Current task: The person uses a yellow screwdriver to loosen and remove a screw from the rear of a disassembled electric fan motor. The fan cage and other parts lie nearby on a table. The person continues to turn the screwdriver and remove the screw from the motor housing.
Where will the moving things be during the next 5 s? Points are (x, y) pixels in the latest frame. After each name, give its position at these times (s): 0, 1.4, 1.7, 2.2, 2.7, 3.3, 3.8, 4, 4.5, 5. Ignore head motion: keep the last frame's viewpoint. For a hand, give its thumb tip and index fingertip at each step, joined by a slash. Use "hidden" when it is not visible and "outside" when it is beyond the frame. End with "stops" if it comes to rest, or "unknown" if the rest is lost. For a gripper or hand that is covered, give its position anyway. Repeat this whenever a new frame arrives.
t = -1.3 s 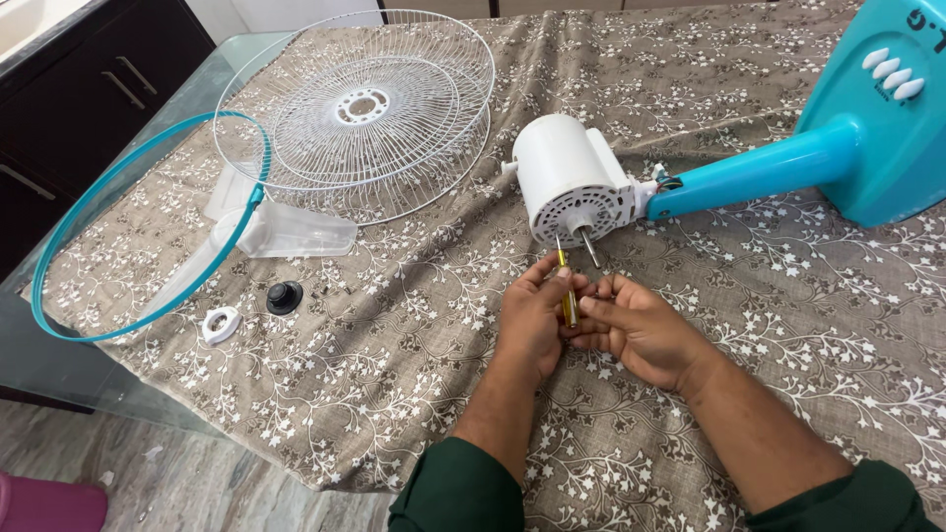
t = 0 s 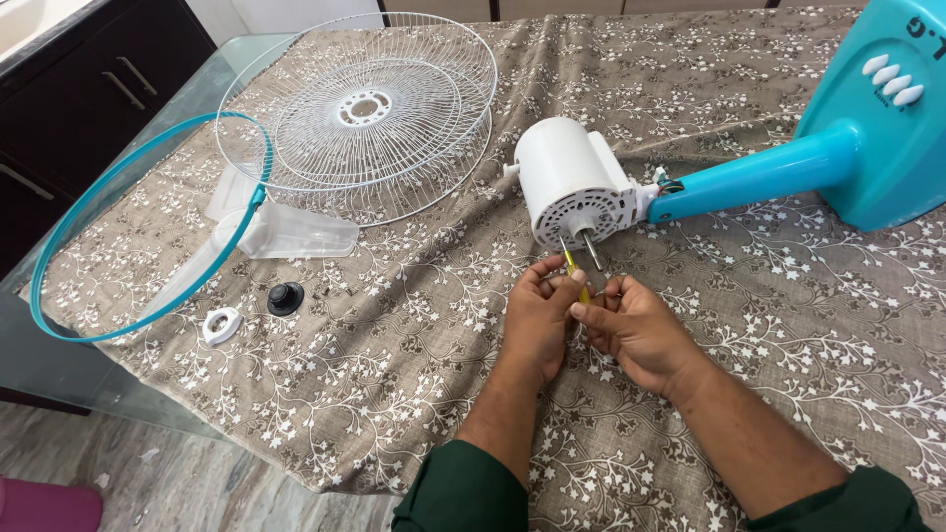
right hand: (583, 305)/(603, 291) (592, 300)/(594, 291) (588, 306)/(587, 288) (591, 306)/(592, 291) (589, 311)/(589, 290) (588, 305)/(584, 284) (582, 308)/(595, 289) stops

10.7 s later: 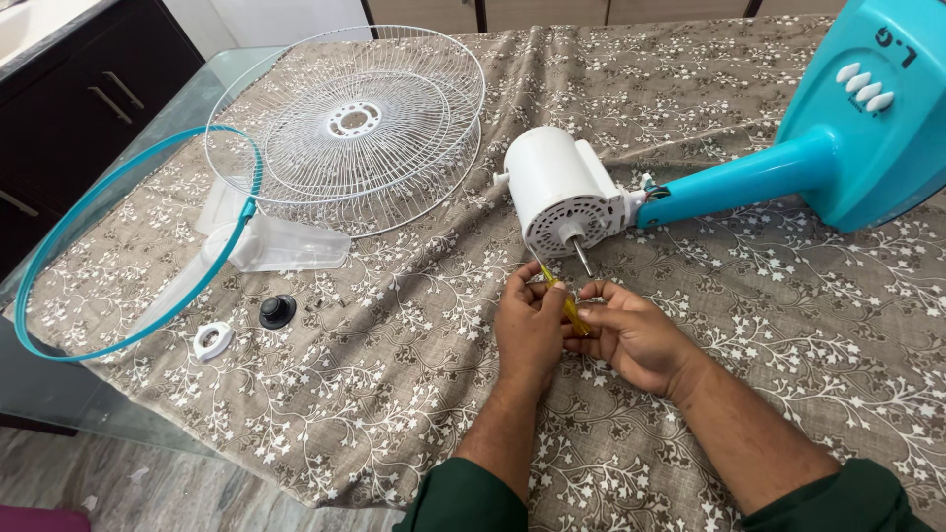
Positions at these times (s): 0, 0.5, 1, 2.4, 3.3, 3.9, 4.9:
left hand: (560, 283)/(542, 266) (561, 285)/(543, 267) (564, 284)/(547, 267) (577, 287)/(564, 261) (571, 290)/(556, 267) (572, 289)/(558, 265) (554, 280)/(544, 264)

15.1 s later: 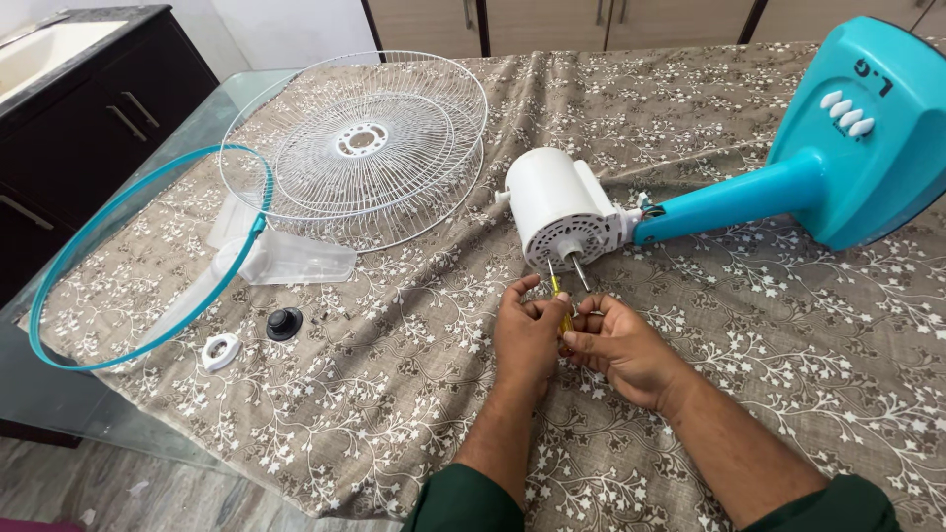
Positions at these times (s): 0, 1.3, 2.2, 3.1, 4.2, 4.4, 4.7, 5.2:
yellow screwdriver: (562, 306) (563, 302) (568, 304) (660, 284) stops
left hand: (564, 296)/(540, 281) (564, 294)/(539, 278) (546, 286)/(546, 279) (549, 247)/(554, 257) (547, 246)/(553, 260) (544, 250)/(559, 252) stops
right hand: (572, 332)/(578, 311) (570, 328)/(577, 310) (577, 342)/(581, 310) (631, 305)/(636, 289) stops

